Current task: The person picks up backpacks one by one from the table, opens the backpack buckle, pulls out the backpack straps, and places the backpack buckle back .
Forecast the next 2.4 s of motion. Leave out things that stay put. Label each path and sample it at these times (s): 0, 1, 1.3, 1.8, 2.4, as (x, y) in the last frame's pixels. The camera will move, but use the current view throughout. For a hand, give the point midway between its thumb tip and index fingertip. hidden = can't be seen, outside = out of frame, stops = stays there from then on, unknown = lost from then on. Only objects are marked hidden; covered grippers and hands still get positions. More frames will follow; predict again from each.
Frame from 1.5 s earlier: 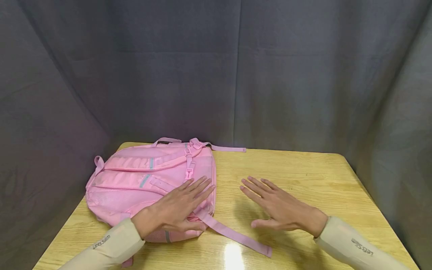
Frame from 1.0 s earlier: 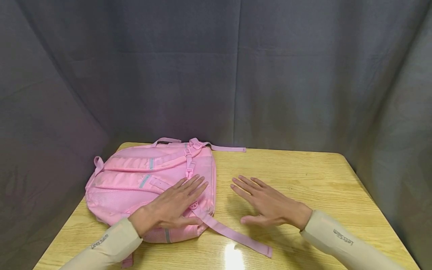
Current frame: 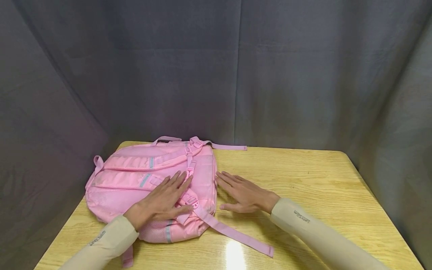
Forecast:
right hand: (219, 188) (209, 183) (208, 181) stops

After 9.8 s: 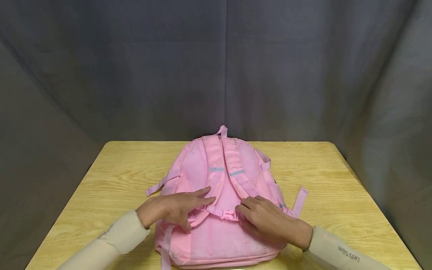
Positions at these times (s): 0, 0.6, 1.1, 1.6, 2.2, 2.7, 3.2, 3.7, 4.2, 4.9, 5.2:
left hand: (205, 211) (222, 216) (222, 216) (222, 213) (226, 210) (227, 204) stops
right hand: (239, 212) (236, 210) (233, 214) (235, 214) (234, 210) (231, 205) stops

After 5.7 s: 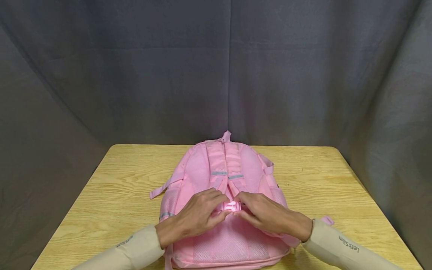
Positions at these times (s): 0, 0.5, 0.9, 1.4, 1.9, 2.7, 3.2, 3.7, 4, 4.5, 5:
left hand: (229, 204) (229, 204) (228, 204) (227, 203) (226, 202) (228, 202) (231, 207) (233, 216) (233, 214) (231, 199) (234, 196)
right hand: (233, 206) (233, 205) (233, 205) (235, 206) (235, 205) (240, 200) (239, 199) (237, 201) stops

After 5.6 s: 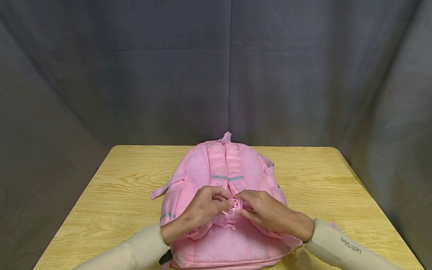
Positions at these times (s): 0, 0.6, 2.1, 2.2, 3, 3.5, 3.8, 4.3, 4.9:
left hand: (232, 199) (231, 200) (235, 207) stops
right hand: (236, 201) (237, 203) (243, 209) (243, 209) (242, 208) (245, 209) (244, 210) (243, 209) (241, 210)

